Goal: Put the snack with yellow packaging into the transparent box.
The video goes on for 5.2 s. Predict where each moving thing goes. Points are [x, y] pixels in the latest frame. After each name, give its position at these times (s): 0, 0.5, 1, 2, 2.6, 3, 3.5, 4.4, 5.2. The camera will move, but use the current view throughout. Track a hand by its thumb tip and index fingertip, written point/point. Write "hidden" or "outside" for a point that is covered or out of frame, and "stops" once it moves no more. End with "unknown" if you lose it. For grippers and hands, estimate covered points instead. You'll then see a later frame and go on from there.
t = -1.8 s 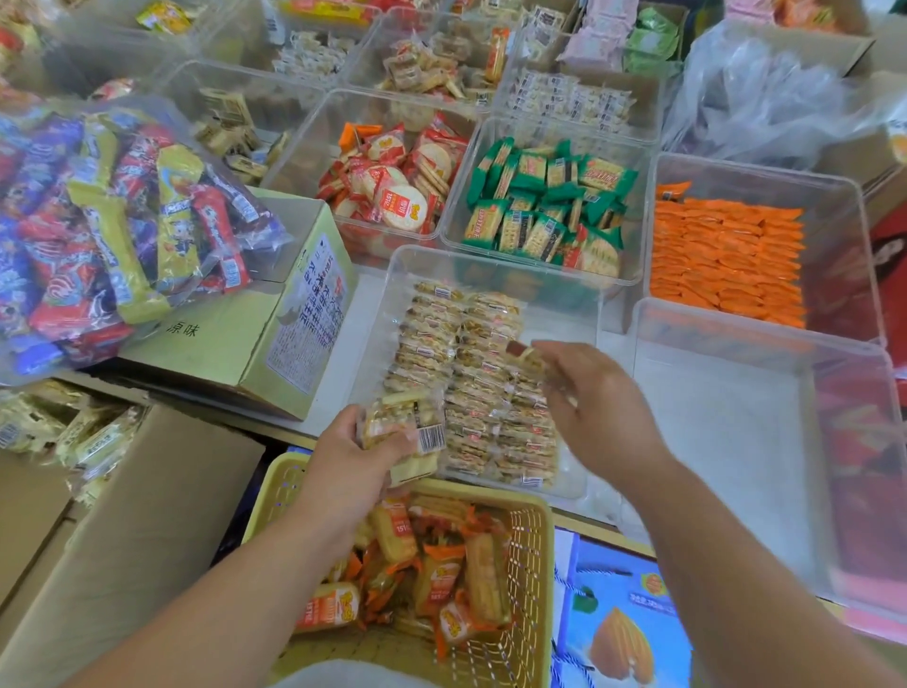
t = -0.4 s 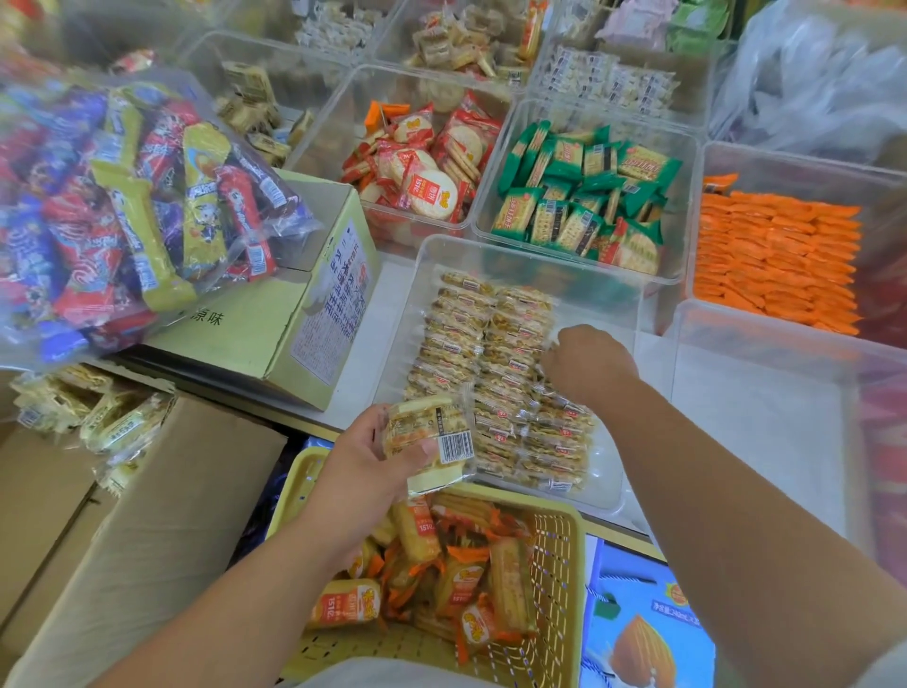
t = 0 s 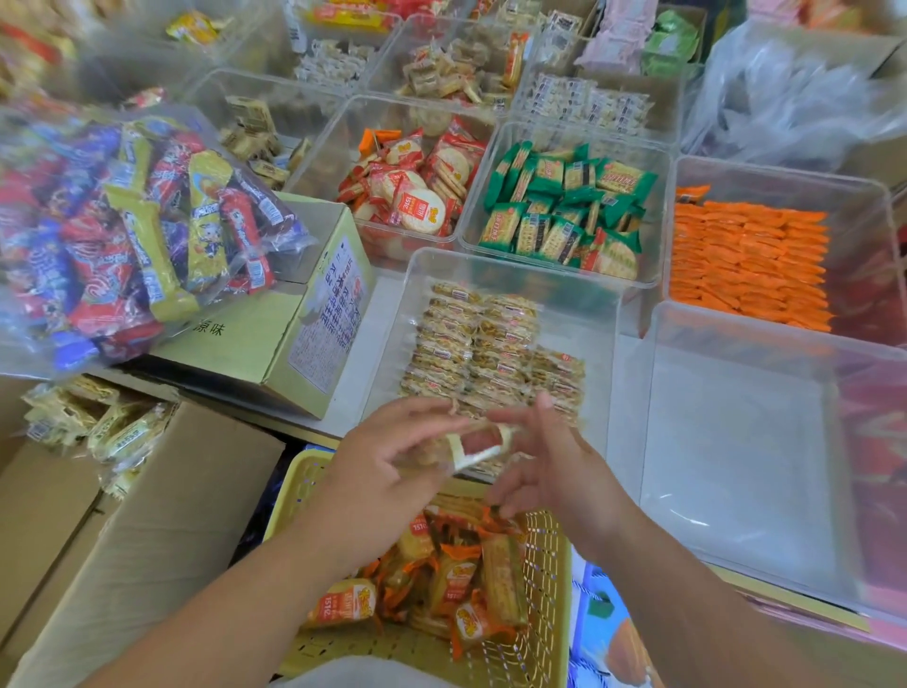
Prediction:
yellow wrapped biscuit packet: [461, 448] [490, 435] [474, 434] [546, 350] [541, 362] hidden hidden hidden hidden
yellow wrapped biscuit packet: hidden hidden hidden hidden hidden hidden outside [61, 437] [82, 469]
left hand: [450, 466]/[470, 417] [418, 445]/[430, 402] [439, 400]/[462, 412] [441, 453]/[371, 370] [429, 450]/[388, 378] [225, 544]/[221, 487] [8, 475]/outside [85, 401]/[87, 399] [87, 401]/[82, 413]
right hand: [535, 391]/[486, 413] [533, 431]/[528, 405] [508, 457]/[497, 415] [569, 348]/[564, 349] [562, 361]/[555, 368] [282, 471]/[289, 453] [13, 553]/[77, 529] [53, 546]/[113, 529] [57, 543]/[111, 530]

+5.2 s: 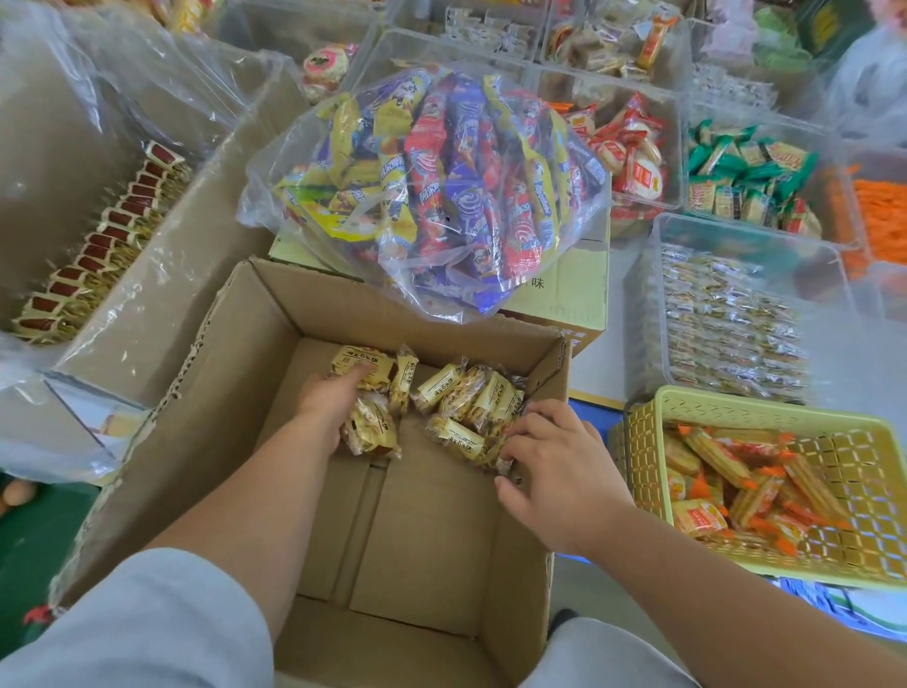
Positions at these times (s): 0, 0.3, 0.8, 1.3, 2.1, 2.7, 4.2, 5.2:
yellow wrapped biscuit packet: [370, 426] [375, 432] [347, 452] [698, 570] outside [810, 274] [884, 272] hidden
yellow wrapped biscuit packet: [361, 367] [361, 367] [310, 366] [551, 403] [722, 316] [699, 320] [774, 334] [799, 258]
yellow wrapped biscuit packet: hidden hidden hidden hidden [752, 379] [733, 365] [791, 393] [742, 359]
left hand: [370, 359]/[330, 375] [373, 376]/[344, 378] [320, 384]/[298, 387] [599, 443]/[552, 423] [762, 331]/[703, 329] [730, 330]/[673, 319] [793, 339]/[758, 328] [728, 339]/[724, 318]
right hand: [496, 475]/[503, 467] [498, 474]/[503, 468] [489, 486]/[487, 426] [676, 535]/[642, 488] [885, 334]/[884, 309] [825, 276]/[820, 281] [797, 353]/[787, 296] [825, 265]/[797, 260]

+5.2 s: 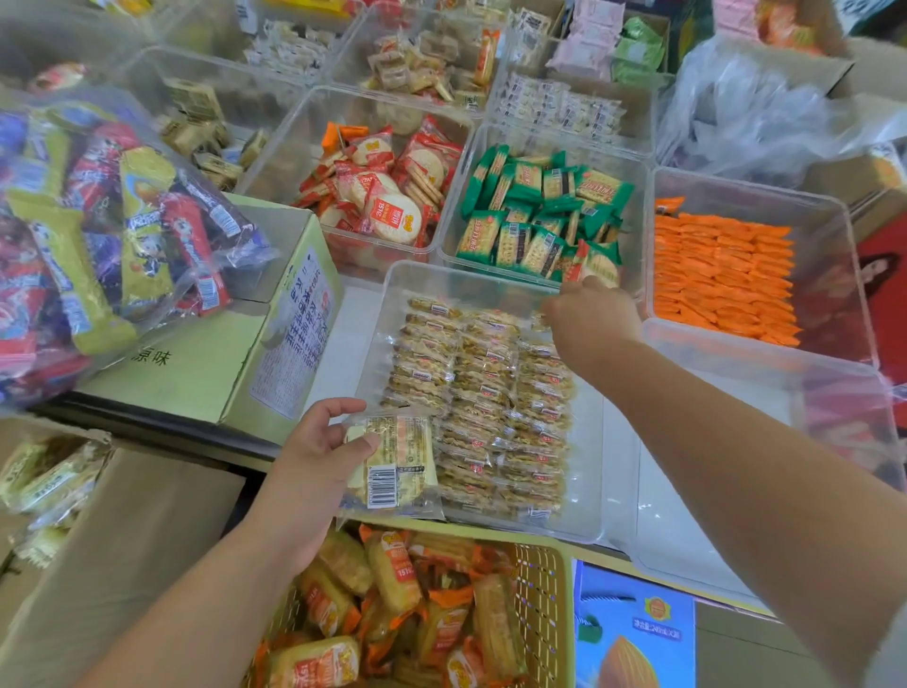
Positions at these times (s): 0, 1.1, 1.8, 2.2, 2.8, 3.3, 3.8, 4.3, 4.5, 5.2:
yellow wrapped biscuit packet: [550, 315] hidden [549, 336] [549, 336] [549, 336] [549, 336] [549, 336] [549, 336] [549, 336] hidden
yellow wrapped biscuit packet: [390, 461] [383, 450] [396, 454] [409, 513] [381, 515] [417, 434] [370, 475] hidden hidden hidden
left hand: [377, 434]/[374, 406] [362, 424]/[358, 397] [370, 477]/[382, 423] [378, 542]/[401, 507] [363, 553]/[369, 519] [393, 546]/[351, 462] [374, 555]/[338, 473] outside/[116, 625] outside [65, 570]/[72, 441]
right hand: [574, 325]/[552, 317] [493, 357]/[539, 325] [471, 398]/[425, 412] [429, 515]/[428, 465] [444, 532]/[437, 490] [432, 445]/[417, 407] [377, 491]/[377, 451] [292, 510]/[312, 444] [45, 651]/[91, 544] outside

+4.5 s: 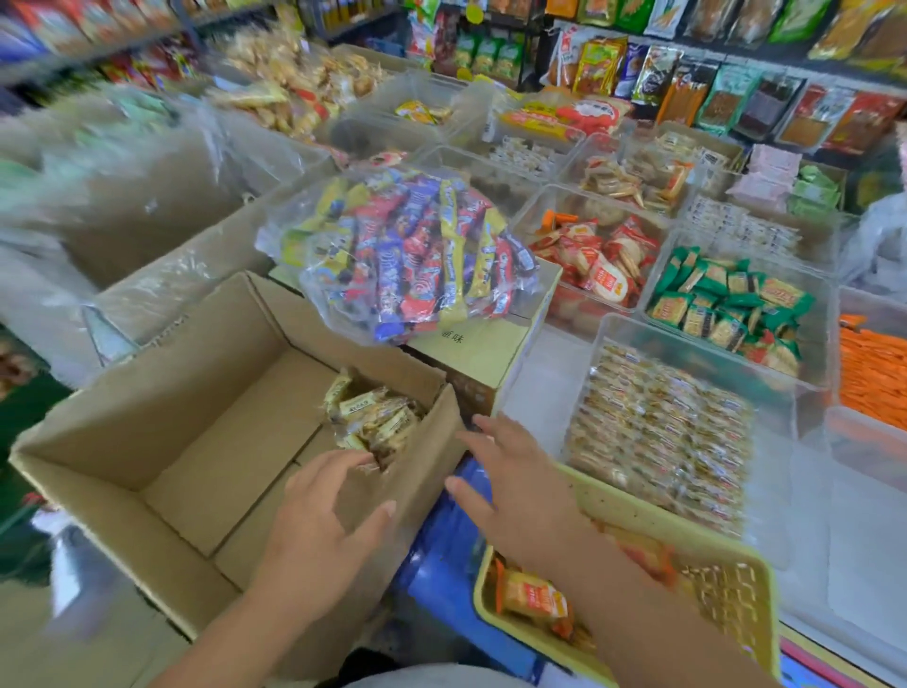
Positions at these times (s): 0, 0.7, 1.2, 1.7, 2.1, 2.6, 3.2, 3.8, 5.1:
yellow wrapped biscuit packet: hidden hidden [356, 450] [291, 419] [343, 442] [544, 493] [672, 539] [671, 579] [606, 439]
yellow wrapped biscuit packet: hidden hidden [348, 423] [266, 429] [296, 451] [449, 496] [593, 536] [614, 520] [520, 442]
yellow wrapped biscuit packet: hidden hidden [334, 396] [247, 412] [273, 437] hidden hidden hidden hidden
left hand: [391, 504]/[378, 459] [361, 464]/[374, 381] [347, 465]/[350, 415] [276, 430]/[275, 418] [330, 478]/[330, 431] [459, 499]/[456, 472] [605, 536]/[611, 513] [638, 514]/[610, 464] [517, 439]/[523, 424]
right hand: [448, 477]/[453, 431] [358, 500]/[365, 467] [353, 503]/[362, 464] [350, 502]/[364, 459] [355, 458]/[366, 449] [570, 548]/[579, 514] [676, 566]/[662, 488] [663, 531]/[688, 542] [632, 458]/[622, 441]

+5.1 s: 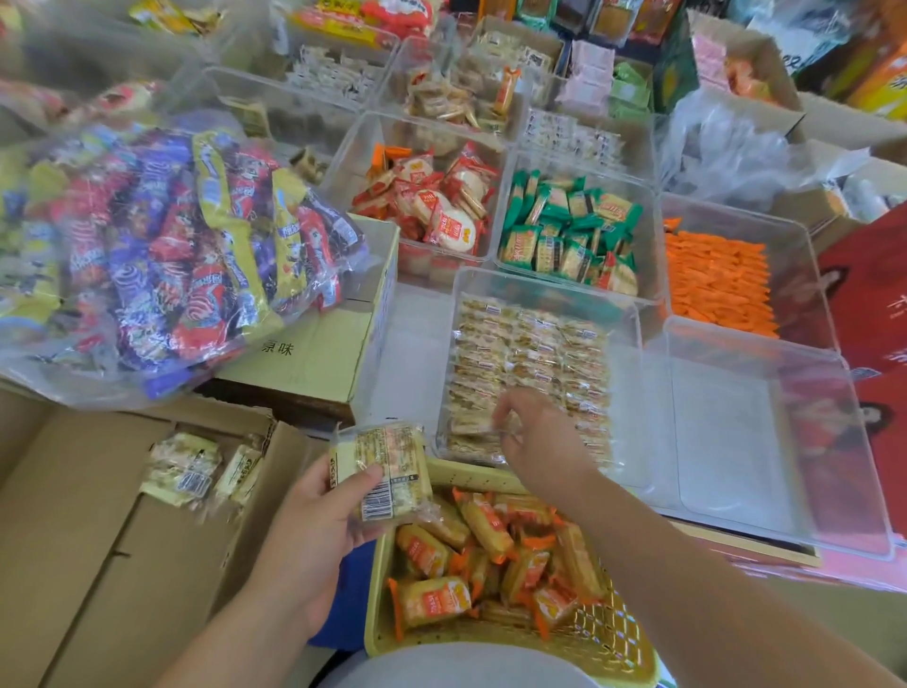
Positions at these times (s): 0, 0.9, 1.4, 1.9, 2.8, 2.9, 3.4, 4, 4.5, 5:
yellow wrapped biscuit packet: [383, 472] [385, 491] [453, 508] [447, 479] [491, 460] [507, 458] [513, 359] [480, 402] [478, 401] hidden
yellow wrapped biscuit packet: hidden hidden [382, 461] [383, 505] [429, 470] [431, 470] [385, 465] [380, 467] [386, 464] [469, 468]
left hand: [379, 469]/[381, 450] [381, 491]/[381, 460] [441, 544]/[404, 452] [412, 505]/[412, 455] [421, 495]/[459, 441] [421, 492]/[456, 434] [385, 477]/[385, 427] [379, 474]/[382, 430] [366, 470]/[376, 422] [428, 511]/[461, 463]
right hand: [508, 433]/[494, 424] [467, 439]/[467, 398] [466, 521]/[476, 494] [475, 521]/[457, 464] [481, 482]/[484, 446] [507, 478]/[503, 454] [524, 386]/[528, 368] [485, 392]/[484, 403] [490, 394]/[479, 384] [505, 453]/[488, 424]

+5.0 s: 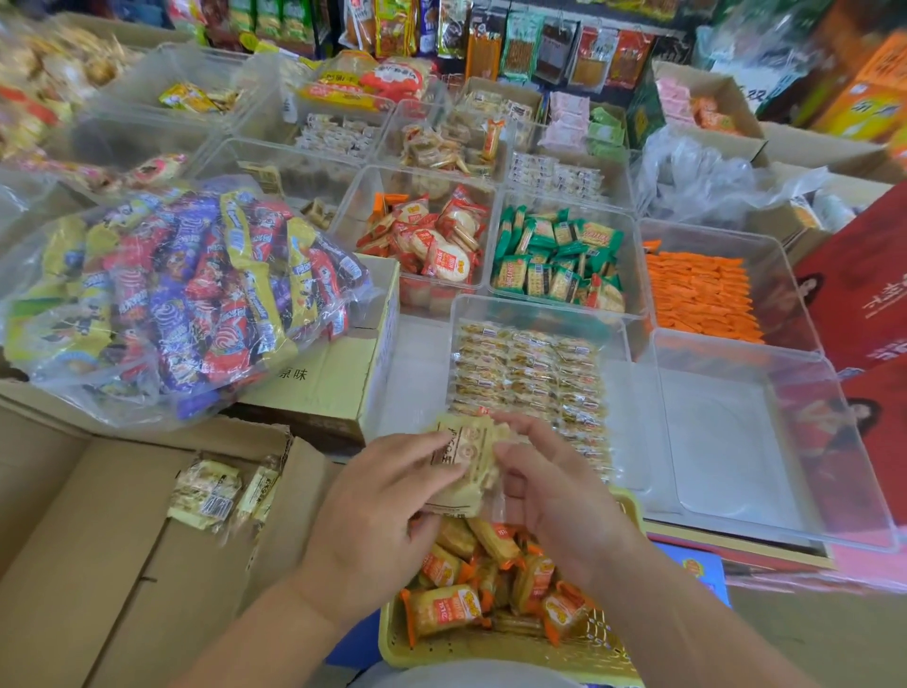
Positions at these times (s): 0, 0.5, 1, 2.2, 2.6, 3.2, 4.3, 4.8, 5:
yellow wrapped biscuit packet: [465, 462] [468, 456] [540, 369] hidden hidden hidden hidden hidden hidden
yellow wrapped biscuit packet: [206, 494] [206, 494] [206, 494] [206, 494] [206, 494] [224, 483] [119, 524] [296, 495] [360, 474]
yellow wrapped biscuit packet: [256, 492] [256, 492] [256, 492] [256, 492] [256, 492] [254, 481] [166, 508] [400, 471] [463, 471]
left hand: [431, 506]/[457, 457] [446, 462]/[442, 437] [474, 435]/[443, 395] [320, 474]/[322, 454] [202, 504]/[156, 490] [266, 483]/[248, 474] [110, 533]/[114, 512] [288, 498]/[302, 476] [353, 469]/[361, 464]
right hand: [494, 445]/[481, 423] [506, 459]/[518, 417] [527, 385]/[543, 386] [402, 420]/[408, 384] [278, 526]/[260, 488] [272, 539]/[254, 489] [260, 552]/[254, 483] [413, 486]/[411, 462] [483, 499]/[475, 462]

